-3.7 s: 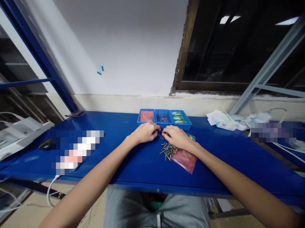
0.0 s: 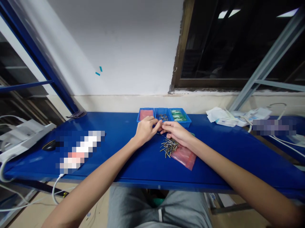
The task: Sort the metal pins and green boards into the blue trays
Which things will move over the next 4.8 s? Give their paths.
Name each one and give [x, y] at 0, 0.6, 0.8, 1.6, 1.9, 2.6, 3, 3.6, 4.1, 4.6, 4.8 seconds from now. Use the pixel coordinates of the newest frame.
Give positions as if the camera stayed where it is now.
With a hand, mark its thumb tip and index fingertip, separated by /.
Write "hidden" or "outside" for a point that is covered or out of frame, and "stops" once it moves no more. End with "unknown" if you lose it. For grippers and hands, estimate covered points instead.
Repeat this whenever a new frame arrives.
metal pin: [162, 124] [161, 122] [163, 121] [164, 122] [165, 114] hidden hidden hidden hidden hidden hidden
metal pin: [161, 134] [161, 134] [161, 134] [161, 134] [161, 134] [162, 131] [163, 129] [163, 127] [163, 127] [164, 125] [165, 124]
left hand: [161, 121]/[158, 125] [161, 119]/[163, 114] [160, 122]/[164, 119] [164, 124]/[163, 122] [160, 130]/[162, 126] [157, 134]/[160, 136] [161, 129]/[162, 130] [162, 127]/[162, 126] [163, 124]/[165, 120] [162, 126]/[167, 123] [163, 126]/[166, 125]
right hand: [161, 126]/[159, 127] [161, 124]/[161, 126] [163, 123]/[165, 127] [165, 123]/[162, 125] [168, 114]/[163, 110] [165, 132]/[162, 133] [165, 130]/[163, 131] [164, 128]/[164, 131] [162, 129]/[163, 130] [163, 126]/[164, 130] [165, 123]/[166, 126]

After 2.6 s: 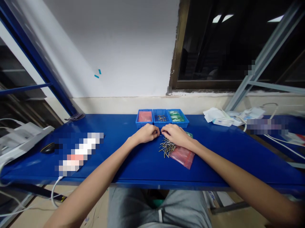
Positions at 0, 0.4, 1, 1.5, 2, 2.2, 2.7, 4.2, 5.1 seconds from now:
metal pin: [161, 132] [161, 130] [162, 128] [162, 127] [162, 126] [163, 125] [162, 125] [163, 125] hidden
left hand: [156, 135]/[159, 136] [159, 130]/[160, 131] [160, 128]/[161, 127] [161, 125]/[163, 121] [160, 127]/[165, 124] [162, 126]/[164, 126] [162, 123]/[165, 119] [162, 125]/[161, 121] [158, 126]/[162, 126]
right hand: [163, 132]/[161, 133] [164, 131]/[162, 132] [163, 129]/[163, 132] [161, 130]/[162, 130] [162, 126]/[163, 131] [163, 124]/[164, 126] [159, 127]/[159, 130] [163, 126]/[163, 127] [169, 129]/[166, 131]

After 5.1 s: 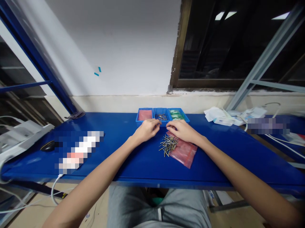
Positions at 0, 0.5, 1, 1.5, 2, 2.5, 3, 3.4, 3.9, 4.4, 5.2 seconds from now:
metal pin: hidden hidden [166, 136] [166, 136] [165, 135] [165, 129] [165, 128] stops
left hand: [159, 125]/[162, 125] [165, 137]/[168, 136] [163, 137]/[167, 137] [163, 136]/[166, 137] [163, 135]/[165, 136] [161, 129]/[162, 130] [161, 129]/[162, 128] [164, 129]/[163, 128] [164, 130]/[163, 128] [164, 130]/[161, 130] [163, 128]/[166, 125]
right hand: [169, 128]/[167, 130] [171, 135]/[171, 137] [173, 133]/[171, 136] [173, 134]/[171, 137] [173, 135]/[171, 138] [168, 132]/[169, 134] [168, 129]/[168, 132] [167, 130]/[167, 134] [166, 130]/[169, 135] [166, 127]/[168, 134] [164, 129]/[166, 133]

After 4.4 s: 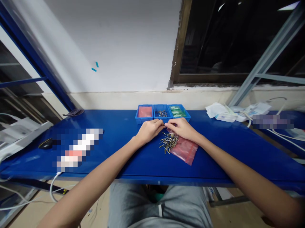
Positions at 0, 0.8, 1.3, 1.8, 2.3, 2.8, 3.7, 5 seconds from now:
metal pin: [165, 125] [163, 124] [166, 122] [166, 114] hidden hidden hidden hidden
left hand: [164, 126]/[161, 127] [163, 124]/[166, 122] [164, 123]/[167, 122] [160, 117]/[161, 112] [155, 119]/[159, 117] [162, 132]/[165, 131] [159, 132]/[162, 130] [163, 126]/[164, 122]
right hand: [166, 124]/[169, 131] [164, 125]/[166, 130] [165, 125]/[164, 125] [169, 114]/[167, 117] [171, 121]/[169, 124] [170, 129]/[170, 131] [169, 131]/[169, 133] [167, 126]/[167, 130]

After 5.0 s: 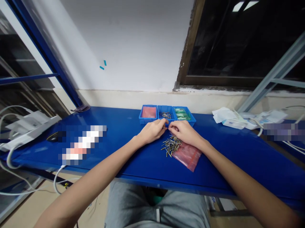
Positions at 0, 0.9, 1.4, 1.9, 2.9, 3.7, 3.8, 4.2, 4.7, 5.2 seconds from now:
metal pin: [167, 128] [166, 126] [167, 124] [167, 124] [167, 125] [169, 113] [166, 114] hidden hidden hidden
metal pin: hidden hidden hidden hidden hidden hidden hidden hidden [170, 134] [164, 127]
left hand: [165, 128]/[167, 124] [164, 126]/[164, 125] [166, 126]/[168, 125] [166, 126]/[167, 125] [165, 126]/[168, 125] [158, 117]/[159, 115] [157, 118]/[159, 116] [163, 124]/[163, 124] [167, 133]/[169, 131] [163, 128]/[161, 129]
right hand: [170, 128]/[170, 132] [168, 126]/[168, 130] [168, 126]/[167, 127] [168, 125]/[168, 129] [168, 126]/[169, 130] [172, 115]/[171, 119] [170, 114]/[171, 117] [176, 133]/[173, 134] [175, 134]/[172, 136] [172, 133]/[172, 135]

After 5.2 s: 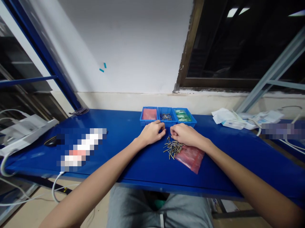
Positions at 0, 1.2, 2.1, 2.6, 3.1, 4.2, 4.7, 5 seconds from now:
metal pin: [166, 130] [168, 127] [169, 126] [168, 126] [170, 126] [168, 126] [171, 118] [168, 116]
left hand: [165, 130]/[163, 132] [167, 126]/[166, 126] [168, 127]/[169, 126] [167, 128]/[168, 126] [167, 130]/[170, 129] [169, 128]/[170, 128] [165, 123]/[163, 115] [160, 122]/[162, 118]
right hand: [174, 135]/[175, 137] [171, 127]/[170, 131] [170, 128]/[168, 128] [170, 128]/[169, 132] [172, 127]/[168, 124] [169, 126]/[169, 130] [172, 119]/[170, 121] [172, 121]/[168, 118]

